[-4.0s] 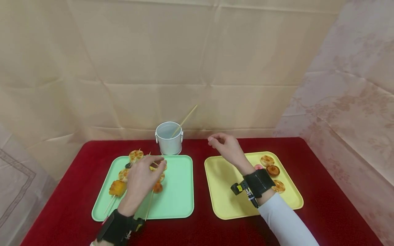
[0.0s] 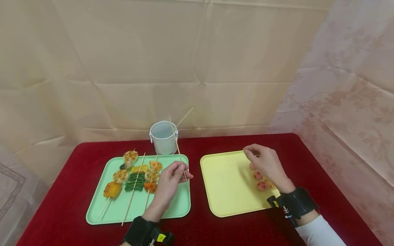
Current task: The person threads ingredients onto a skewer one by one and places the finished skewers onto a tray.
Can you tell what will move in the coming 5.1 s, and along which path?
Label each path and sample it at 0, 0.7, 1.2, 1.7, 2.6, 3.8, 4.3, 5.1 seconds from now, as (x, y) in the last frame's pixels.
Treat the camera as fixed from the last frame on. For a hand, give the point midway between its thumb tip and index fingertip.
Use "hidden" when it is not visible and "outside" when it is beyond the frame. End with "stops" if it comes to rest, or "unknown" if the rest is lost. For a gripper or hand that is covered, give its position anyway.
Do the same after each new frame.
wooden skewer: (179, 150) (183, 163) (184, 163) (188, 162) (191, 164) (192, 165) (195, 166) (196, 165)
pink ball: (253, 166) (253, 163) (247, 159) (231, 143) (218, 139) (219, 138) (218, 137) (210, 142)
left hand: (187, 167) (186, 174) (185, 176) (184, 176) (182, 178) (186, 177) (193, 175) (195, 176)
right hand: (244, 152) (253, 165) (245, 159) (228, 143) (220, 136) (219, 137) (217, 137) (207, 142)

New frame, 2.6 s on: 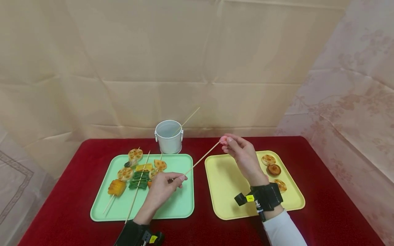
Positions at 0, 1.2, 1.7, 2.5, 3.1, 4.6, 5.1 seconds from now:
pink ball: (224, 140) (224, 139) (224, 138) (215, 143) (204, 153) (194, 164) (193, 163)
left hand: (186, 178) (190, 178) (197, 175) (199, 177) (197, 175) (192, 172) (190, 172)
right hand: (226, 137) (224, 138) (222, 138) (212, 143) (200, 153) (231, 153) (253, 167)

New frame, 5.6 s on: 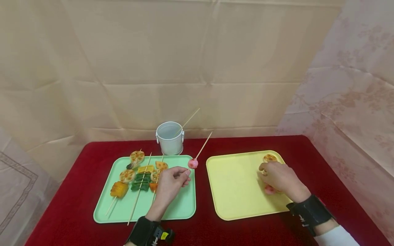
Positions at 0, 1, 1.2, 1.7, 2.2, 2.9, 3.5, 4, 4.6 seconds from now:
pink ball: (265, 176) (237, 152) (228, 147) (217, 145) (218, 145) (223, 141) (221, 143) (216, 144) (209, 148)
right hand: (261, 174) (233, 152) (223, 145) (216, 143) (218, 142) (224, 139) (222, 140) (215, 143) (208, 146)

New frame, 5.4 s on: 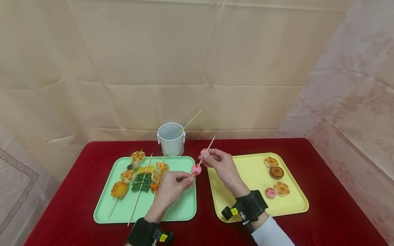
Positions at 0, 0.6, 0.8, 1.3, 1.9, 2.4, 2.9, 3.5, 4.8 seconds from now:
pink ball: (205, 154) (201, 158) (201, 159) (200, 160) stops
pink ball: (270, 193) (270, 193) (270, 193) (270, 193) (270, 193) (270, 193) (271, 190) (271, 187) (224, 141)
right hand: (202, 154) (199, 157) (199, 157) (217, 155) (251, 165) (263, 181) (264, 190) (264, 190) (223, 137)

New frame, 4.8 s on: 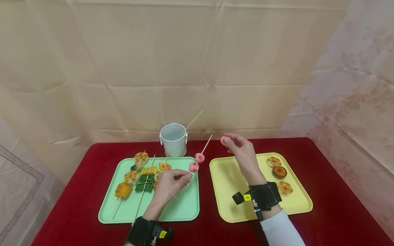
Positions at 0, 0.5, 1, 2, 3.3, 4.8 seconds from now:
wooden skewer: (194, 167) (195, 169) (196, 171) (197, 171) (195, 171) (176, 188)
pink ball: (194, 167) (195, 169) (196, 172) (196, 172) (195, 171) (178, 183)
pink ball: (199, 158) (202, 160) (203, 164) (203, 164) (202, 162) (181, 173)
pink ball: (225, 140) (224, 141) (226, 141) (221, 144) (213, 147) (183, 164)
left hand: (193, 176) (193, 177) (192, 179) (193, 180) (193, 179) (175, 195)
right hand: (224, 137) (224, 139) (225, 138) (221, 142) (211, 146) (212, 150)

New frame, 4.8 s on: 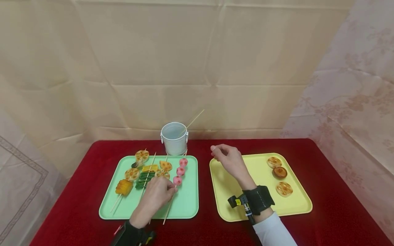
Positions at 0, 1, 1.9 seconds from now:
left hand: (174, 193) (171, 180) (176, 152)
right hand: (212, 149) (209, 152) (205, 129)

